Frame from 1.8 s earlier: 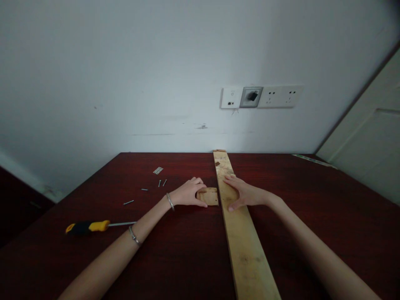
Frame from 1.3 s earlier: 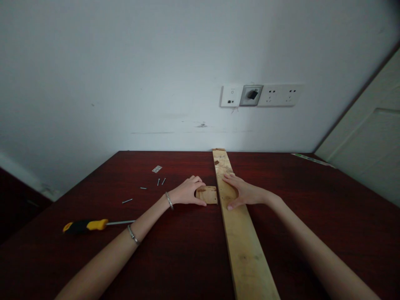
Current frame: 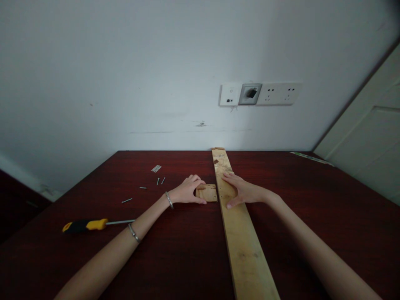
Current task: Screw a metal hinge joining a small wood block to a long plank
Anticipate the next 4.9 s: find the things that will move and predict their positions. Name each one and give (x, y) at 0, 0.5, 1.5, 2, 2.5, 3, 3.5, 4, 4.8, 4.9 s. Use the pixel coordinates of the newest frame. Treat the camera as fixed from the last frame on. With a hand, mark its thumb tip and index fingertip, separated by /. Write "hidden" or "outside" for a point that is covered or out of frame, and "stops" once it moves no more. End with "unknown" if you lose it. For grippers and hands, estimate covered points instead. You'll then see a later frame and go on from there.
left hand: (207, 205)/(207, 185) (207, 207)/(207, 181) (207, 188)/(207, 176) (163, 156)/(165, 156) (154, 166)/(152, 165) (161, 167)/(160, 165) (163, 165)/(161, 163) (158, 165)/(159, 161) (149, 176)/(159, 167) (149, 175)/(158, 168)

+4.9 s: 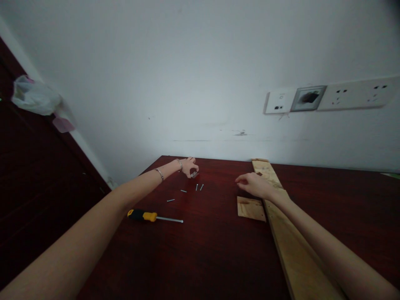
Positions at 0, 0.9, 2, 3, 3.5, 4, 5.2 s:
small silver metal hinge: (194, 174) (194, 174) (194, 173) (222, 166) (256, 175) (265, 190) (267, 178)
left hand: (189, 179)/(196, 173) (191, 178)/(195, 174) (189, 179)/(191, 174) (218, 170)/(224, 160) (252, 181)/(255, 166) (265, 192)/(267, 177) (264, 172)/(263, 177)
right hand: (240, 184)/(236, 184) (245, 187)/(240, 185) (245, 187)/(240, 185) (244, 171)/(241, 166) (260, 176)/(256, 171) (264, 181)/(258, 177) (273, 186)/(267, 184)

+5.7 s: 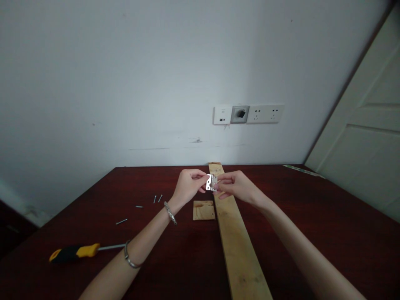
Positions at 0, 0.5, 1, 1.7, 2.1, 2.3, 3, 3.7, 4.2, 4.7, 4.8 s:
left hand: (210, 177)/(211, 180) (210, 176)/(211, 179) (214, 179)/(214, 180) (214, 182)/(211, 181) (215, 194)/(221, 174) (215, 192)/(221, 176) (214, 193)/(218, 175) (212, 192)/(215, 175) (212, 185)/(210, 185) stops

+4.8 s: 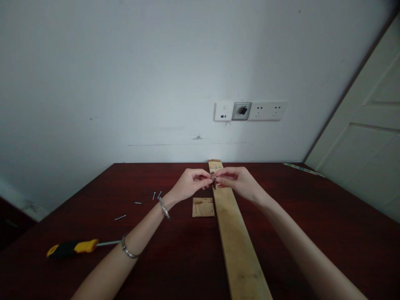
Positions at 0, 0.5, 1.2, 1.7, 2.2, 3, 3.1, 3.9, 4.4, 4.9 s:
left hand: (213, 182)/(213, 183) (212, 180)/(211, 181) (215, 178)/(217, 177) (210, 170)/(213, 173) (213, 175)/(214, 175) (213, 178)/(212, 179) stops
right hand: (215, 181)/(214, 178) (216, 179)/(219, 179) (216, 176)/(215, 176) (213, 177)/(208, 171) (217, 173)/(214, 170) (215, 177)/(213, 173) (215, 177)/(213, 173) (214, 181)/(210, 176) (212, 185)/(212, 174) (210, 182)/(210, 175)

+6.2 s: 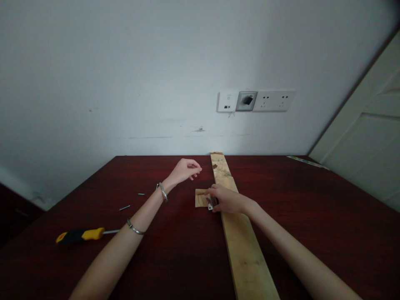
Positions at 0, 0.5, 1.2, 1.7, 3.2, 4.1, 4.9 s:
small silver metal hinge: (211, 203) (211, 198) (215, 179) (213, 175) stops
left hand: (202, 170)/(201, 171) (203, 173)/(203, 174) (211, 181)/(214, 181) (210, 177)/(212, 178) (209, 172)/(213, 165) (211, 177)/(210, 163) (210, 181)/(213, 166)
right hand: (214, 211)/(204, 196) (215, 206)/(206, 188) (214, 187)/(207, 165) (213, 183)/(207, 159) (217, 178)/(213, 158) (213, 182)/(210, 167) (217, 182)/(213, 168)

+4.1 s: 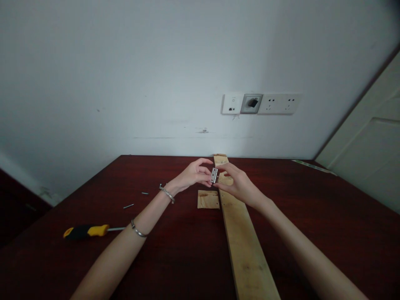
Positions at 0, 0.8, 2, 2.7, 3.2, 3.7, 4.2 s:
small silver metal hinge: (214, 176) (216, 176) (217, 176) (220, 195) (221, 199) stops
left hand: (215, 179)/(213, 165) (214, 183)/(217, 169) (214, 185)/(216, 172) (219, 203)/(218, 190) (220, 208)/(220, 196) (218, 209)/(218, 197) (217, 209)/(217, 197)
right hand: (217, 184)/(214, 169) (220, 185)/(217, 170) (223, 184)/(218, 170) (226, 203)/(222, 191) (226, 206)/(222, 195) stops

